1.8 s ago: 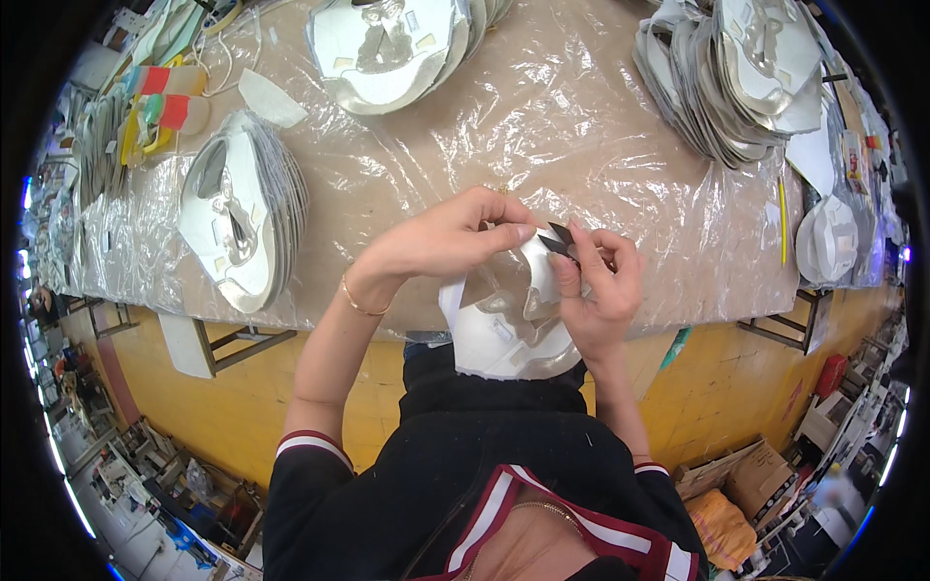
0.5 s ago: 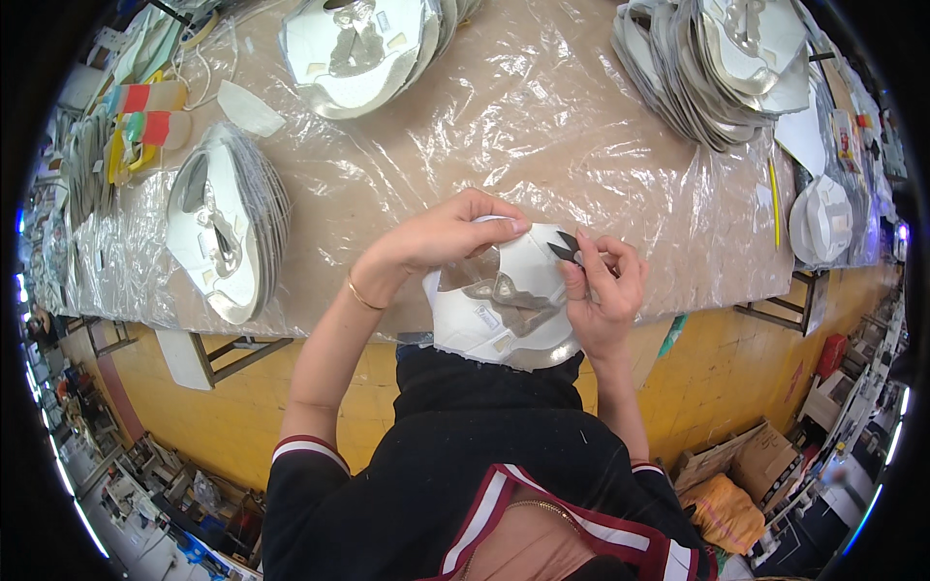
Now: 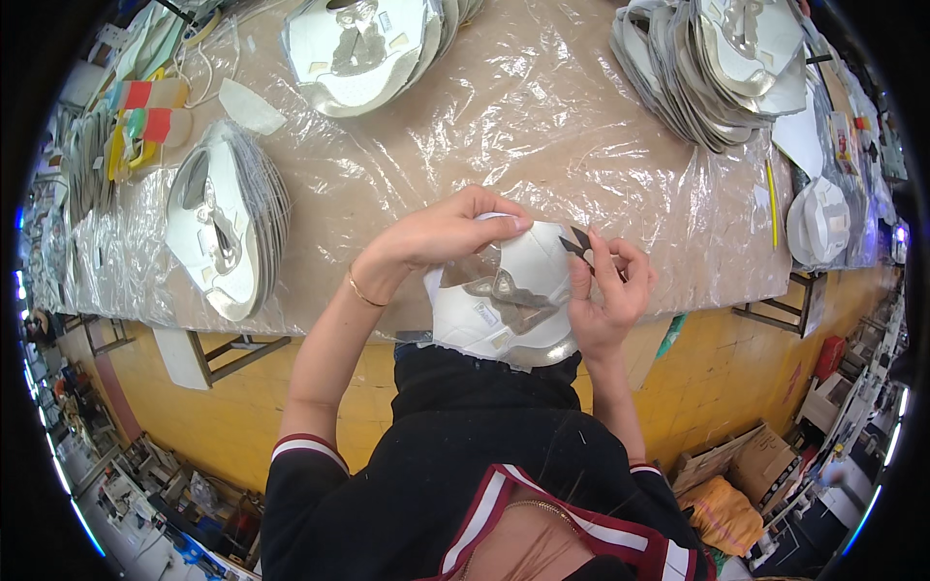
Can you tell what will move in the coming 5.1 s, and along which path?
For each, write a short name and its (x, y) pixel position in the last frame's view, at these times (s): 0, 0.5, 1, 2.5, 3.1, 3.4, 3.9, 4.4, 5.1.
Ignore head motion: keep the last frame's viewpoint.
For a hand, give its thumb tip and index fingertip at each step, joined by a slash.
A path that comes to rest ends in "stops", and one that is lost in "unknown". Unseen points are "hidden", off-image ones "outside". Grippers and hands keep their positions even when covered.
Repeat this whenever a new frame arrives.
white and gold shoe upper: (510, 296) (509, 296) (515, 283) (515, 255) (519, 249) (517, 250) (517, 252) (506, 249) (501, 252)
red and black thread snips: (587, 253) (587, 255) (604, 252) (574, 250) (588, 252) (576, 254) (577, 257) (571, 241) (557, 240)
left hand: (530, 227)/(536, 239) (531, 228)/(535, 238) (535, 189)/(532, 175) (520, 227)/(527, 239) (534, 228)/(541, 241) (531, 231)/(537, 245) (533, 234)/(537, 245) (519, 246)/(517, 222) (506, 230)/(508, 221)
right hand: (567, 257)/(587, 230) (569, 257)/(583, 236) (573, 240)/(575, 232) (559, 261)/(570, 227) (567, 264)/(582, 233) (563, 266)/(573, 238) (564, 266)/(573, 239) (561, 249)/(568, 225) (545, 252)/(557, 225)

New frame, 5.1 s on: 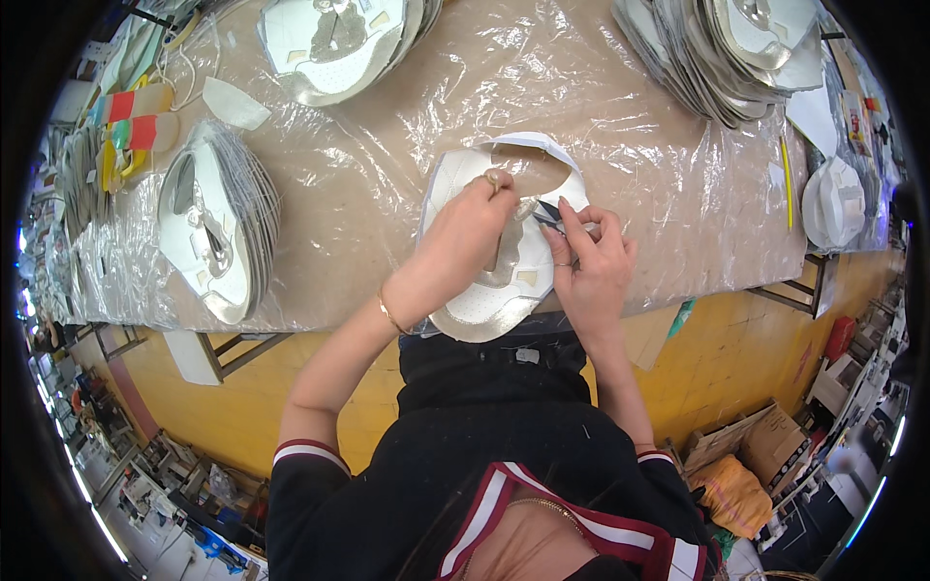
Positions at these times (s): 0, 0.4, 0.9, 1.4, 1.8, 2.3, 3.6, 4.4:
red and black thread snips: (562, 222) (563, 220) (552, 215) (559, 213) (567, 214) (556, 240) (560, 248) (572, 247)
left hand: (508, 213)/(510, 203) (501, 233)/(518, 212) (504, 222)/(509, 201) (509, 231)/(513, 205) (515, 225)/(514, 210) (502, 221)/(510, 210) (519, 239)/(524, 244) (529, 235)/(535, 239)
right hand: (550, 235)/(562, 206) (552, 231)/(565, 204) (551, 229)/(543, 200) (561, 234)/(529, 211) (558, 237)/(530, 207) (551, 253)/(548, 217) (544, 259)/(554, 227) (565, 258)/(575, 231)

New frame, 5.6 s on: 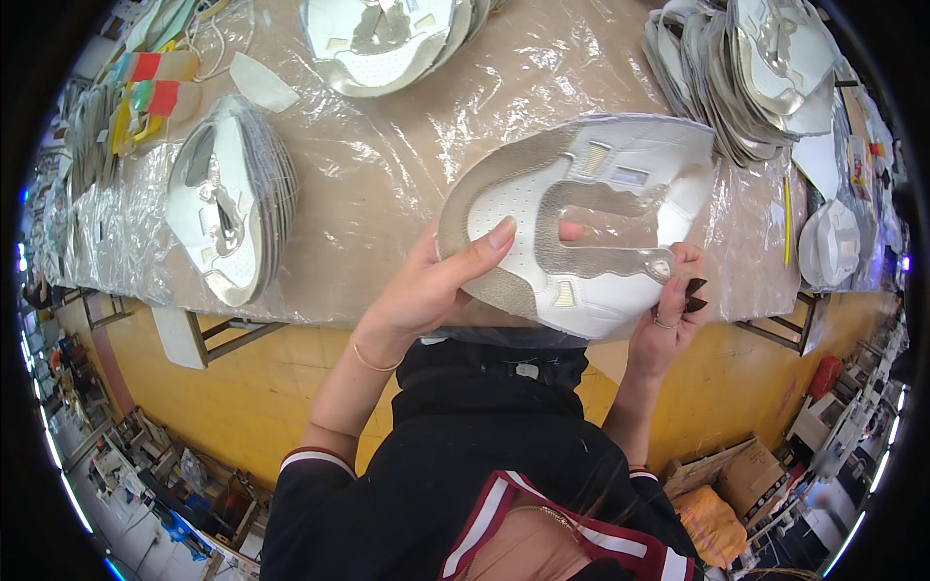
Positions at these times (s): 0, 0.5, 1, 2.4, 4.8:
white and gold shoe upper: (581, 228) (590, 230) (541, 278) (516, 319) (484, 341)
red and black thread snips: (689, 296) (700, 309) (644, 319) (620, 256) (599, 308)
left hand: (508, 231)/(539, 189) (508, 225)/(537, 181) (547, 263)/(568, 196) (567, 254)/(573, 229) (533, 321)/(559, 309)
right hand: (667, 277)/(665, 277) (677, 283)/(673, 292) (598, 300)/(626, 300) (596, 268)/(622, 232) (603, 317)/(587, 299)

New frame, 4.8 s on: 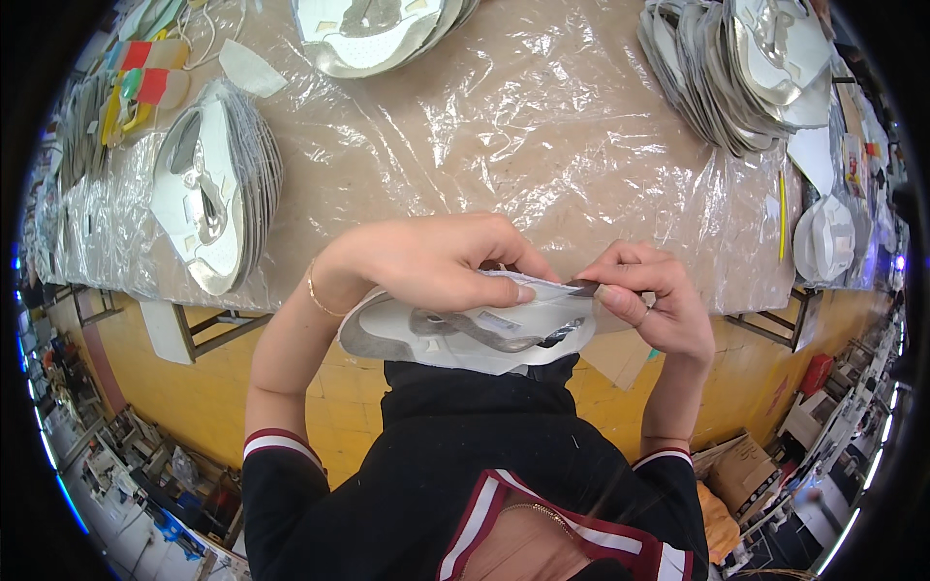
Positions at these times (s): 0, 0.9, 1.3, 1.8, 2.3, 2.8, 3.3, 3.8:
white and gold shoe upper: (472, 322) (479, 308) (532, 249) (530, 279) (520, 265) (512, 205) (492, 161) (591, 130)
red and black thread snips: (593, 289) (620, 262) (670, 250) (669, 235) (658, 240) (675, 180) (661, 134) (568, 141)
left hand: (524, 301)/(551, 290) (539, 280)/(557, 270) (467, 147)/(498, 158) (480, 135)/(499, 173) (450, 80)/(512, 163) (439, 9)/(480, 76) outside/(478, 50) (491, 114)/(513, 99)
right hand: (597, 298)/(580, 280) (583, 286)/(585, 237) (644, 242)/(644, 247) (645, 235)/(636, 215) (613, 237)/(606, 219) (625, 178)/(615, 158) (606, 134)/(597, 116) (536, 129)/(552, 104)

